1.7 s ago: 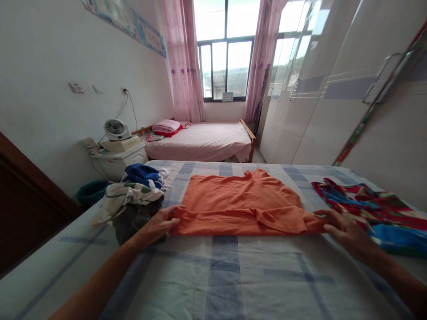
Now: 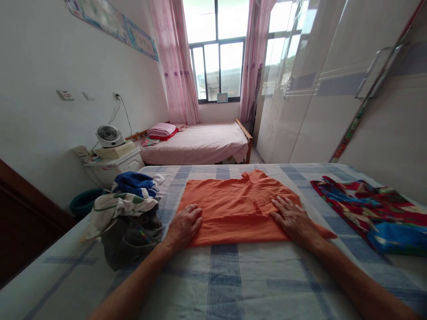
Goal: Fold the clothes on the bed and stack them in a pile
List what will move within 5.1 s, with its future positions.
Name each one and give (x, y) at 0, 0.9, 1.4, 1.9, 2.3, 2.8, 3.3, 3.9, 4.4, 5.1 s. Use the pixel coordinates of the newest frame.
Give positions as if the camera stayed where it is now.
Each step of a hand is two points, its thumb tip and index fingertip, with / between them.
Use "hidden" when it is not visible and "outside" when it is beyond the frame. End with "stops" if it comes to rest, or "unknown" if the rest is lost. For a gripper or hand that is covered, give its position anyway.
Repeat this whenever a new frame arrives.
orange T-shirt: (238, 210) (229, 212) (229, 212) (229, 211) (230, 211) (236, 211) (239, 211) (234, 209) stops
left hand: (202, 217)/(204, 210) (191, 178)/(191, 181) (200, 182)/(199, 184) (195, 178)/(195, 181) (211, 198)/(212, 191) (188, 220)/(186, 220) (183, 217)/(184, 220) (211, 226)/(217, 220) (192, 187)/(195, 181) (187, 184)/(189, 183)
right hand: (274, 214)/(271, 202) (274, 213)/(270, 200) (273, 213)/(271, 200) (274, 213)/(271, 200) (273, 212)/(272, 201) (307, 217)/(306, 213) (321, 221)/(318, 216) (260, 223)/(252, 210) (268, 179)/(267, 174) unknown

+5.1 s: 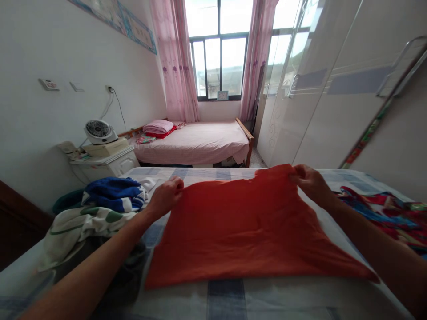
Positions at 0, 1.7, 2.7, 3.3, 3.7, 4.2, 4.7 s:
orange T-shirt: (237, 229) (236, 240) stops
left hand: (180, 194)/(183, 192) (267, 248)/(268, 245) (266, 236)/(269, 240) (272, 246)/(276, 246) stops

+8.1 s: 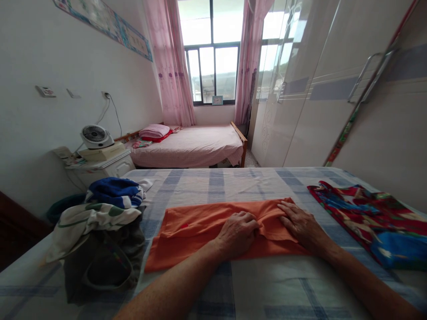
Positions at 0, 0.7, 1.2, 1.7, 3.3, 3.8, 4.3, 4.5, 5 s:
orange T-shirt: (225, 229) (222, 229) (222, 231) (230, 233) (217, 250) (223, 240) (228, 236) (231, 238) (261, 238)
right hand: (280, 217)/(276, 206) (280, 216)/(275, 206) (280, 217)/(275, 206) (282, 215)/(276, 206) (267, 229)/(264, 230) (263, 235)/(257, 226) (263, 235)/(257, 228) (269, 225)/(260, 218) (296, 208)/(288, 203)

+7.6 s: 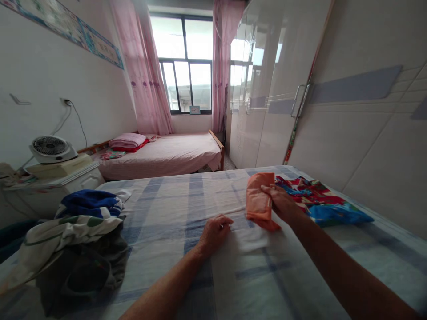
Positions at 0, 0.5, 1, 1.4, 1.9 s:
white shirt with green print: (60, 238) (60, 238) (60, 238) (60, 238) (49, 244)
left hand: (227, 225)/(235, 225) (227, 227)/(236, 228) (227, 228)/(236, 228) (222, 222)/(227, 219) (110, 223)/(118, 217)

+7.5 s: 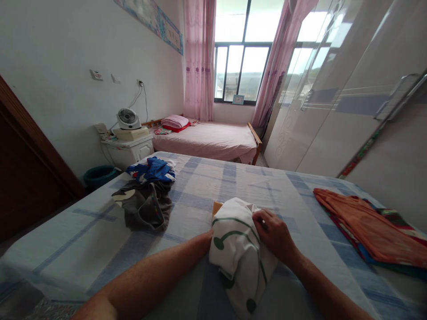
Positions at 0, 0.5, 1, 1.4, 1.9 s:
white shirt with green print: (240, 249) (241, 248) (244, 246) (251, 219) (260, 203)
right hand: (255, 220)/(254, 223) (255, 220)/(254, 222) (267, 213)/(265, 214) (291, 189)/(287, 188) (365, 140)/(355, 135)

